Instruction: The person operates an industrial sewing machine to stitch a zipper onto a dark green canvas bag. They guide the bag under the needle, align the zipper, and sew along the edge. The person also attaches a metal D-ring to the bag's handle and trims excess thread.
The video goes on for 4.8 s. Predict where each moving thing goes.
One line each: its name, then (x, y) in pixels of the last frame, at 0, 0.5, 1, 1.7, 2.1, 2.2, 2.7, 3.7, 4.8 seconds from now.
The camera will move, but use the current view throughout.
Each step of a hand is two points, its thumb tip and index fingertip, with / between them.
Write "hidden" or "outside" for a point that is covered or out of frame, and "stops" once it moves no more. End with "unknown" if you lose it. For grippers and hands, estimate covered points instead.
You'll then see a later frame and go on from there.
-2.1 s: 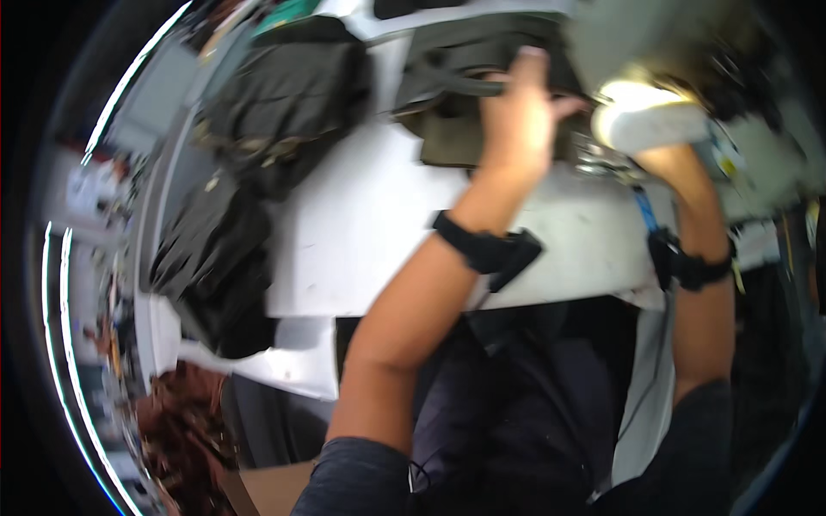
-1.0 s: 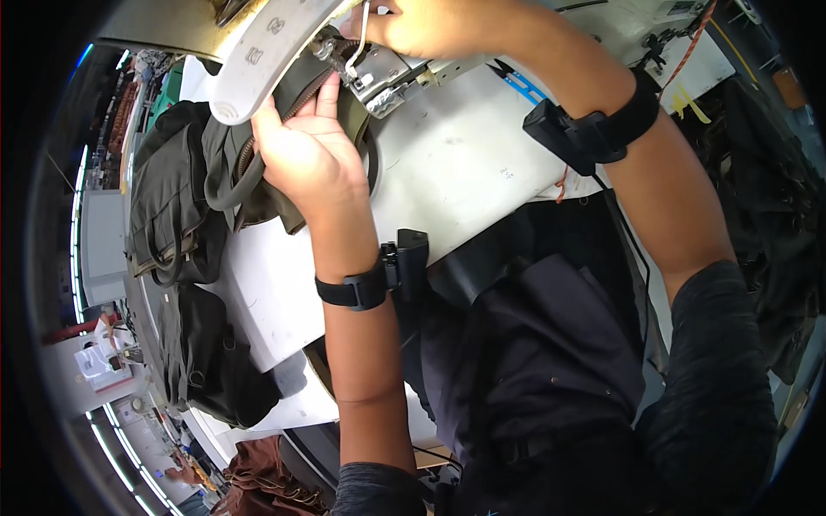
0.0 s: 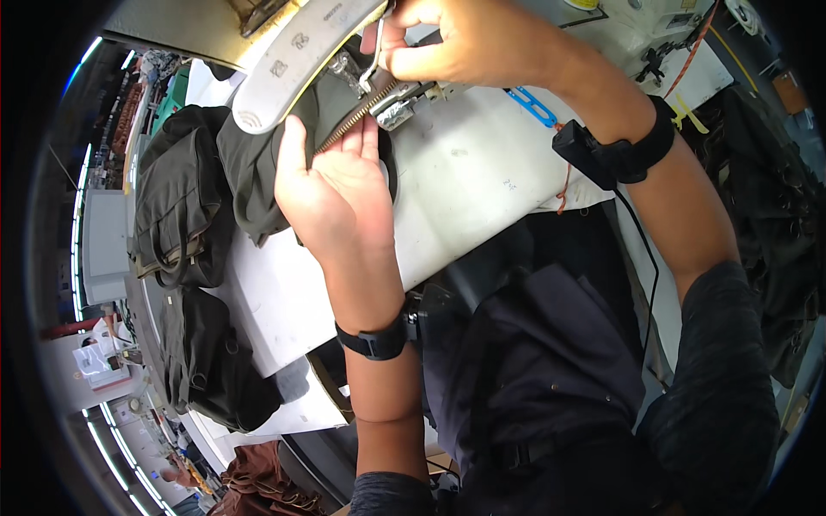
dark green canvas bag with zipper: (274, 152) (264, 173) (275, 160) (290, 138) (288, 136) (282, 144) (289, 147) (278, 149) (281, 149)
left hand: (282, 122)/(311, 88) (296, 158)/(315, 119) (313, 154)/(331, 120) (343, 109)/(360, 75) (354, 101)/(383, 92) (349, 101)/(382, 95) (344, 93)/(372, 82) (351, 113)/(326, 97) (368, 150)/(364, 148)
right hand: (391, 66)/(418, 64) (403, 93)/(415, 86) (408, 81)/(417, 82) (404, 75)/(389, 64) (385, 57)/(396, 50) (378, 55)/(388, 51) (365, 35)/(393, 35) (392, 48)/(423, 33) (389, 48)/(424, 39)

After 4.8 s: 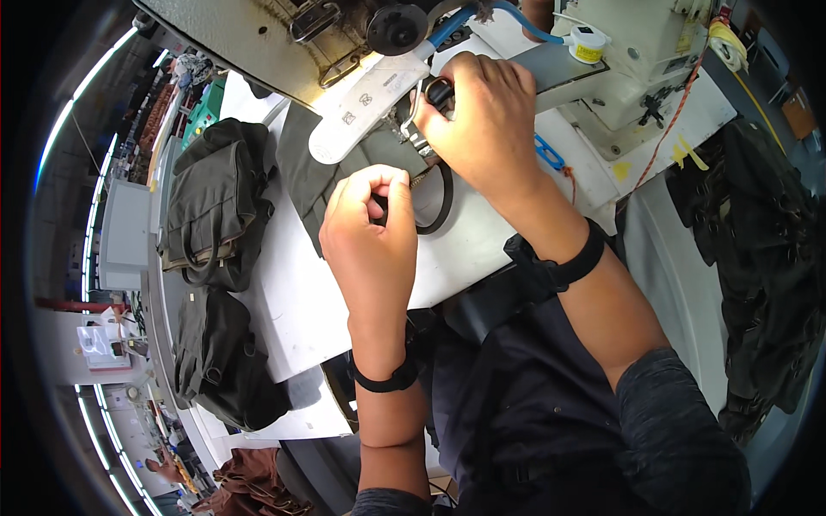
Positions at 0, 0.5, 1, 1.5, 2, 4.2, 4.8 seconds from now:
dark green canvas bag with zipper: (325, 174) (322, 163) (326, 171) (324, 161) (321, 165) (322, 161) (329, 157)
left hand: (400, 183)/(397, 181) (378, 167)/(351, 164) (387, 196)/(395, 164) (414, 192)/(396, 154) (393, 190)/(406, 157) (392, 182)/(402, 154) (389, 191)/(397, 156)

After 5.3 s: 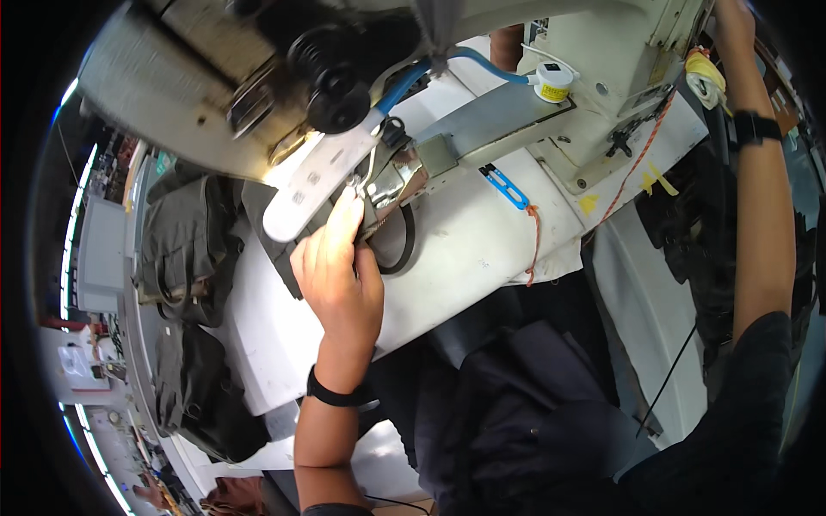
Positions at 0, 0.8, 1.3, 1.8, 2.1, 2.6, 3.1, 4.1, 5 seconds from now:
dark green canvas bag with zipper: (287, 239) (288, 225) (289, 210) (284, 222) (284, 229) (281, 229) (275, 228) stops
left hand: (351, 245)/(360, 203) (356, 240)/(364, 206) (338, 236)/(358, 200) (346, 245)/(360, 203) (347, 245)/(360, 202) (358, 247)/(372, 215) (357, 235)/(364, 208) (367, 220)/(364, 211) (358, 212)/(361, 202)

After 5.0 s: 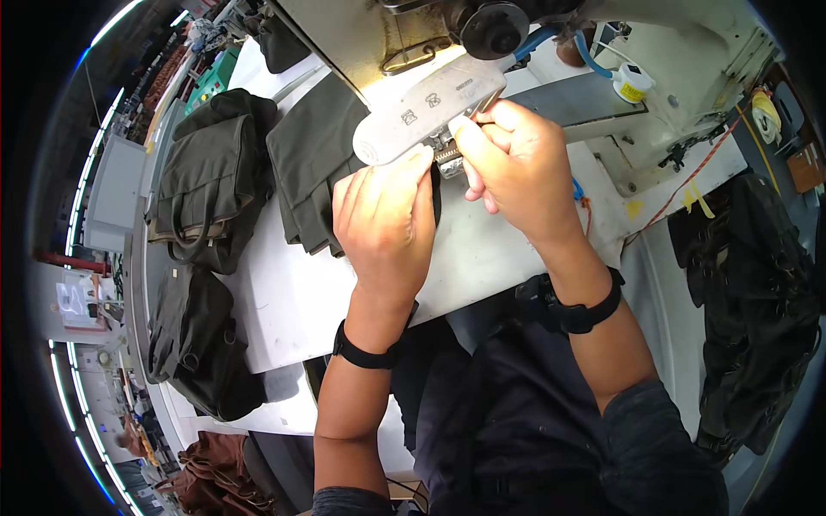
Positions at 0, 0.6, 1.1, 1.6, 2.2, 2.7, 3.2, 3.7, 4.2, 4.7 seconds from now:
dark green canvas bag with zipper: (325, 165) (326, 166) (327, 177) (332, 171) (346, 171) (345, 171) (349, 184) (392, 289) (397, 281) (405, 294)
left hand: (418, 169)/(425, 158) (422, 167)/(426, 158) (424, 163)/(428, 155) (419, 163)/(426, 156) (416, 163)/(424, 154) (412, 158)/(419, 153) (387, 134)/(390, 121) (414, 172)/(408, 156) (401, 166)/(398, 150) (412, 166)/(420, 157)
right hand: (456, 120)/(457, 141) (457, 120)/(458, 140) (454, 117)/(461, 137) (455, 116)/(454, 138) (455, 122)/(459, 135) (454, 121)/(461, 144) (455, 133)/(455, 132) (455, 121)/(450, 132) (505, 164)/(493, 160) (451, 222)/(444, 209)

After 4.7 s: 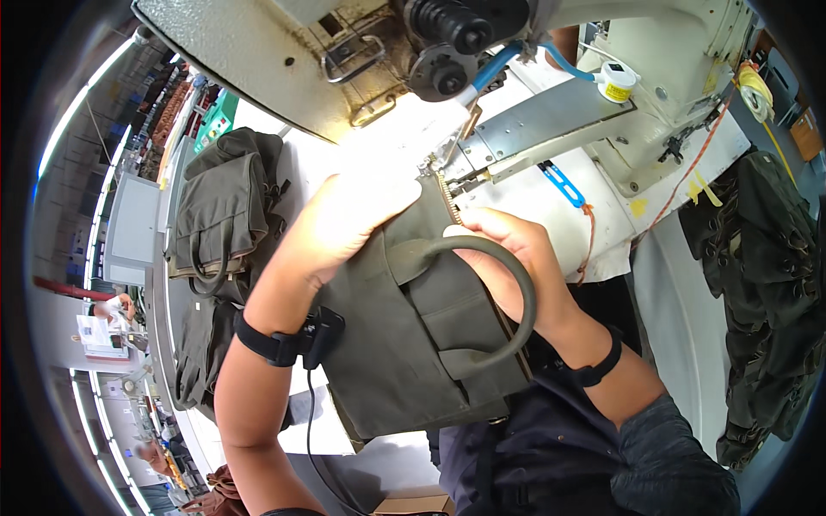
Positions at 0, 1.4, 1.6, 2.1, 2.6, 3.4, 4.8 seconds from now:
dark green canvas bag with zipper: (413, 316) (414, 287) (415, 289) (413, 289) (404, 299) (407, 292) (404, 273)
left hand: (409, 194)/(417, 183) (417, 127)/(421, 135) (414, 128)/(419, 123) (448, 357)/(433, 329) (479, 350)/(485, 347) (473, 351)/(484, 347) (507, 376)/(429, 299)
right hand: (450, 245)/(443, 233) (471, 222)/(506, 262) (469, 215)/(495, 250) (514, 316)/(534, 326) (502, 313)/(496, 338) (483, 319)/(493, 349) (489, 346)/(489, 371)

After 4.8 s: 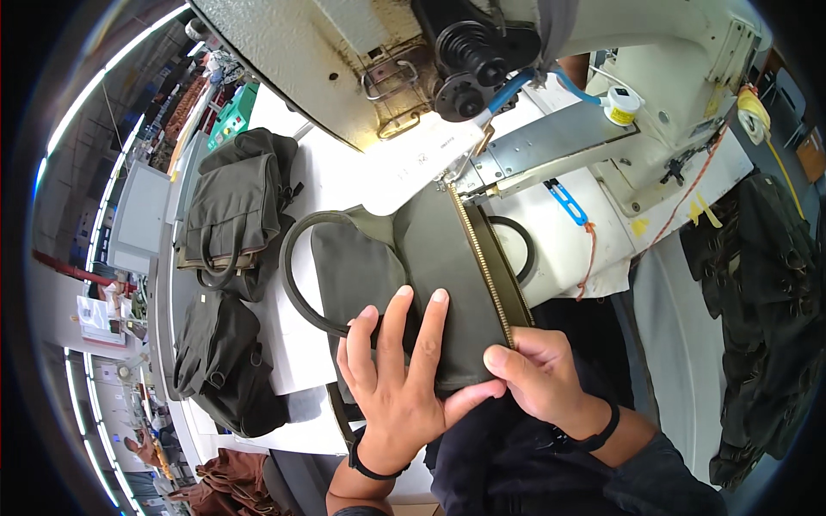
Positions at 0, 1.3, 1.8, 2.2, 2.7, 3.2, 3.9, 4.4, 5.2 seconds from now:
dark green canvas bag with zipper: (413, 277) (394, 249) (381, 238) (370, 217) (358, 213) (360, 206) stops
right hand: (490, 351)/(488, 375) (477, 281)/(491, 320) (470, 257)/(483, 294) (455, 220)/(461, 255) (461, 197)/(460, 228) (462, 209)/(455, 226) (460, 192)/(445, 214) (462, 161)/(462, 183) (459, 164)/(461, 185)

